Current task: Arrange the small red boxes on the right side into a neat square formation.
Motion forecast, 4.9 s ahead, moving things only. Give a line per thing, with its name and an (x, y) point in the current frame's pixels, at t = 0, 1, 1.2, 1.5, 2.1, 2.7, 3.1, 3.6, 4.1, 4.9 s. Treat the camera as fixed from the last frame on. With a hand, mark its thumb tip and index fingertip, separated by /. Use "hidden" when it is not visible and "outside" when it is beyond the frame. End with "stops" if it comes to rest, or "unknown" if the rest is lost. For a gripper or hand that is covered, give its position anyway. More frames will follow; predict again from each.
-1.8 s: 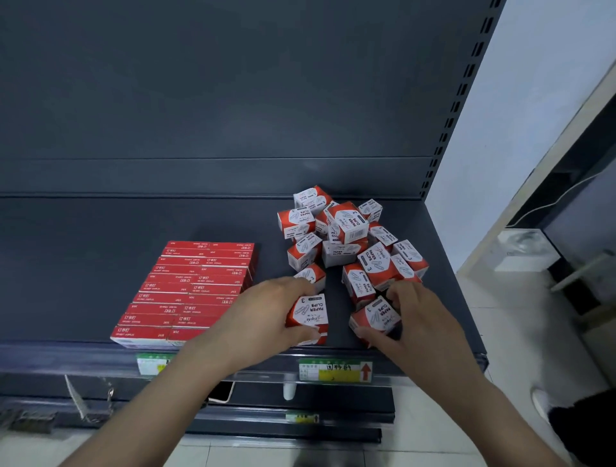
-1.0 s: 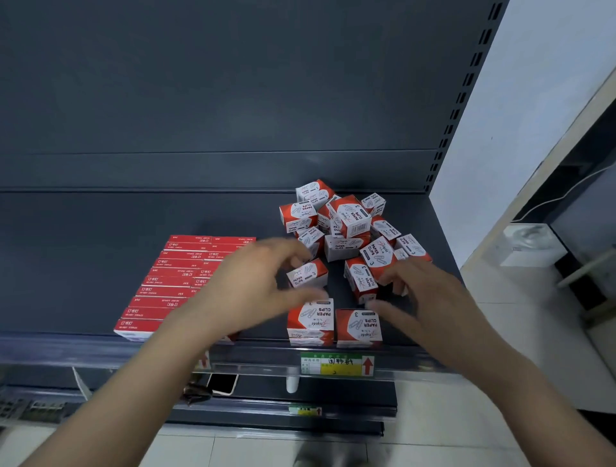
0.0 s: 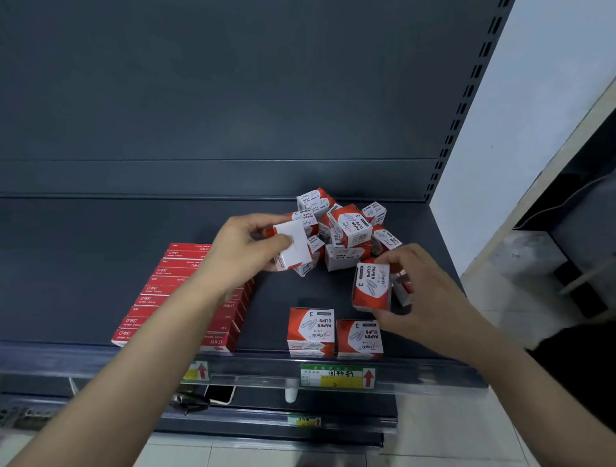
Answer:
red and white paper clip box: (289, 245) (287, 265) (305, 263) (312, 256) (305, 291) (311, 301) (313, 300) (313, 300) hidden hidden
red and white paper clip box: (372, 286) (364, 328) stops
red and white paper clip box: (350, 224) (350, 224) (350, 224) (350, 224) (350, 225) (426, 293) (410, 341) stops
red and white paper clip box: hidden hidden hidden hidden hidden (350, 239) (350, 239) (343, 231) (313, 292) (312, 295)
red and white paper clip box: (369, 289) (369, 289) (369, 289) (369, 289) (369, 289) (369, 289) (369, 289) (380, 282) (360, 300) (358, 303)
left hand: (287, 240)/(298, 222) (290, 247)/(289, 251) (305, 236)/(309, 247) (313, 248)/(295, 246) (320, 304)/(317, 278) (333, 290)/(327, 286) (339, 245)/(324, 243) (356, 243)/(350, 219) (326, 304)/(327, 279) (313, 248)/(299, 244)
right hand: (361, 313)/(370, 263) (332, 310)/(352, 251) (302, 287)/(302, 238) (295, 272)/(310, 251) (345, 244)/(361, 199) (428, 311)/(433, 281) (413, 361)/(406, 327) (355, 270)/(378, 243) (345, 293)/(344, 281) (346, 252)/(354, 237)

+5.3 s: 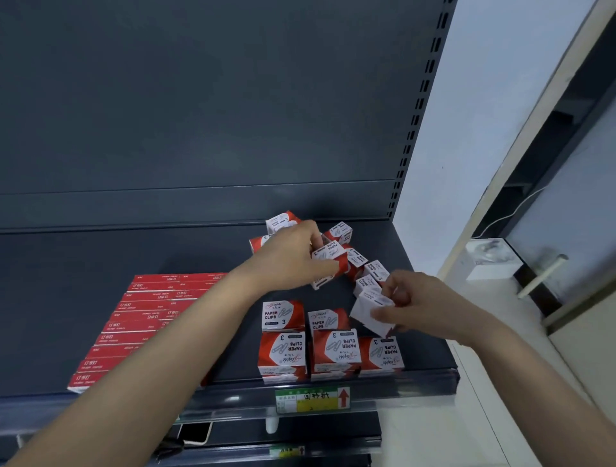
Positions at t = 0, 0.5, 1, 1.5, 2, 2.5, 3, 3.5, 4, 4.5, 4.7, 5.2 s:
red and white paper clip box: (330, 262) (342, 296) (339, 305) (338, 299) (347, 262) (335, 304) (330, 314) stops
red and white paper clip box: (376, 272) (376, 272) (376, 272) (376, 272) (378, 272) (379, 273) (381, 274) (392, 275) (399, 293) (387, 349) (382, 345) (382, 345)
red and white paper clip box: (367, 286) (367, 286) (367, 286) (367, 286) (367, 286) (367, 286) (367, 286) (371, 279) (337, 281) (338, 274) (369, 272) (380, 303)
left hand: (340, 262)/(325, 251) (346, 311)/(335, 295) (345, 309)/(349, 293) (340, 312)/(345, 287) (340, 253)/(347, 239) (335, 286)/(327, 285) (339, 296)/(333, 294) (353, 287)/(357, 269) (327, 290)/(321, 275) (339, 286)/(337, 262) (375, 282)/(368, 259) (391, 313)/(383, 288)
right hand: (369, 312)/(384, 302) (368, 325)/(383, 310) (369, 317)/(381, 311) (378, 321)/(382, 310) (351, 275)/(370, 248) (323, 310)/(319, 284) (371, 289)/(373, 259) (392, 281)/(390, 265) (392, 311)/(399, 279) (379, 371)/(379, 311) (363, 375)/(392, 297) (395, 298)/(383, 288)

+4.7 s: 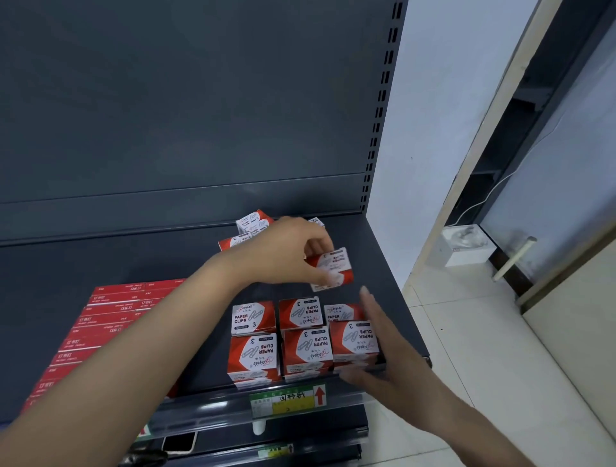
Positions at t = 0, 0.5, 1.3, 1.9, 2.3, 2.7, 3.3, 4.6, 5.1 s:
red and white paper clip box: (331, 269) (348, 298) (343, 308) stops
red and white paper clip box: (234, 243) (234, 243) (240, 250) (237, 274) (258, 295) (259, 297) (259, 297) hidden hidden
red and white paper clip box: (276, 238) (276, 238) (276, 238) (276, 243) (289, 248) (292, 283) (301, 293) (301, 293) hidden
red and white paper clip box: (242, 261) (242, 261) (242, 261) (242, 261) (242, 261) (243, 258) (243, 255) (256, 285) (258, 290)
red and white paper clip box: (309, 254) (309, 254) (309, 254) (309, 254) (309, 254) (306, 255) (302, 255) (301, 275) (297, 286)
left hand: (343, 278)/(337, 254) (361, 307)/(354, 282) (250, 241)/(239, 224) (254, 279)/(244, 262) (267, 299)/(267, 291) (258, 264)/(258, 265) (259, 259)/(252, 245) (263, 282)/(267, 283) (276, 236)/(264, 226)
right hand: (336, 372)/(361, 292) (364, 292)/(355, 282) (305, 249)/(308, 230) (273, 257)/(269, 230) (282, 261)/(284, 238) (289, 293)/(289, 272) (311, 246)/(302, 242) (293, 281)/(293, 261) (311, 227)/(303, 207)

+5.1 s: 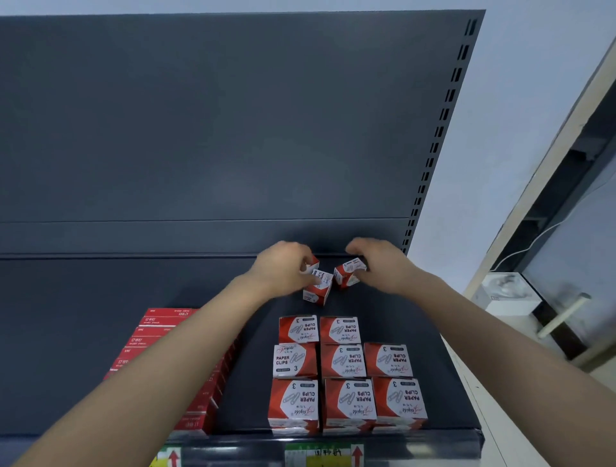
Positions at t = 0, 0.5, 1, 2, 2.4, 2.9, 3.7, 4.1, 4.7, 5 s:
red and white paper clip box: (350, 272) (361, 286) (378, 307) (377, 325) (379, 335) hidden hidden hidden hidden hidden
red and white paper clip box: (318, 286) (326, 279) (341, 261) (359, 272) (383, 309) (380, 329) stops
red and white paper clip box: (294, 257) (294, 257) (294, 257) (294, 257) (294, 257) (295, 260) (296, 265) (299, 263) (302, 309) (296, 310)
red and white paper clip box: (303, 266) (303, 266) (303, 266) (303, 266) (303, 266) (305, 268) (307, 272) (316, 290) (329, 285) (306, 294)
left hand: (320, 275)/(307, 263) (331, 290)/(313, 276) (347, 262)/(335, 259) (366, 277)/(358, 268) (392, 317)/(382, 301) (355, 265)/(346, 261) (300, 263)/(287, 262) (302, 274)/(296, 256) (307, 310)/(306, 300) (288, 294)/(292, 292)
right hand: (354, 268)/(346, 247) (359, 302)/(356, 276) (380, 319)/(378, 296) (378, 335)/(378, 316) (412, 296)/(405, 290) (373, 293)/(368, 290) (296, 280)/(312, 263) (315, 306)/(316, 280) (328, 296)/(335, 285) (308, 310)/(306, 288)

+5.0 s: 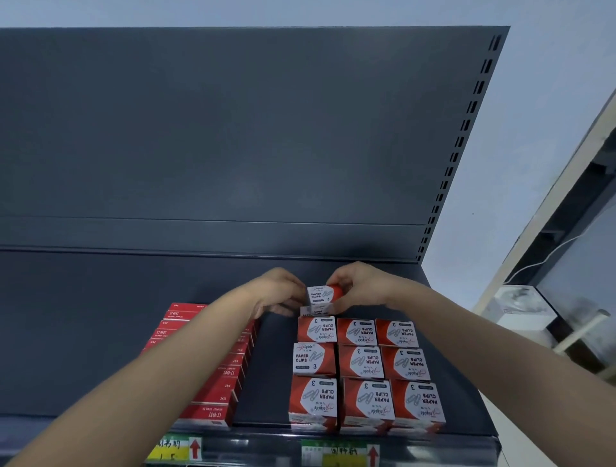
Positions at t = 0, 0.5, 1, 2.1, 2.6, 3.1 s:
red and white paper clip box: (324, 296) (317, 308) stops
left hand: (305, 296)/(309, 294) (313, 286)/(309, 291) (303, 311)/(340, 332) (307, 302)/(333, 318) (294, 306)/(325, 317) (309, 313)/(338, 329)
right hand: (325, 312)/(323, 291) (335, 285)/(328, 272) (413, 333)/(385, 343) (320, 298)/(318, 304) (433, 297)/(410, 298) (410, 338)/(391, 336)

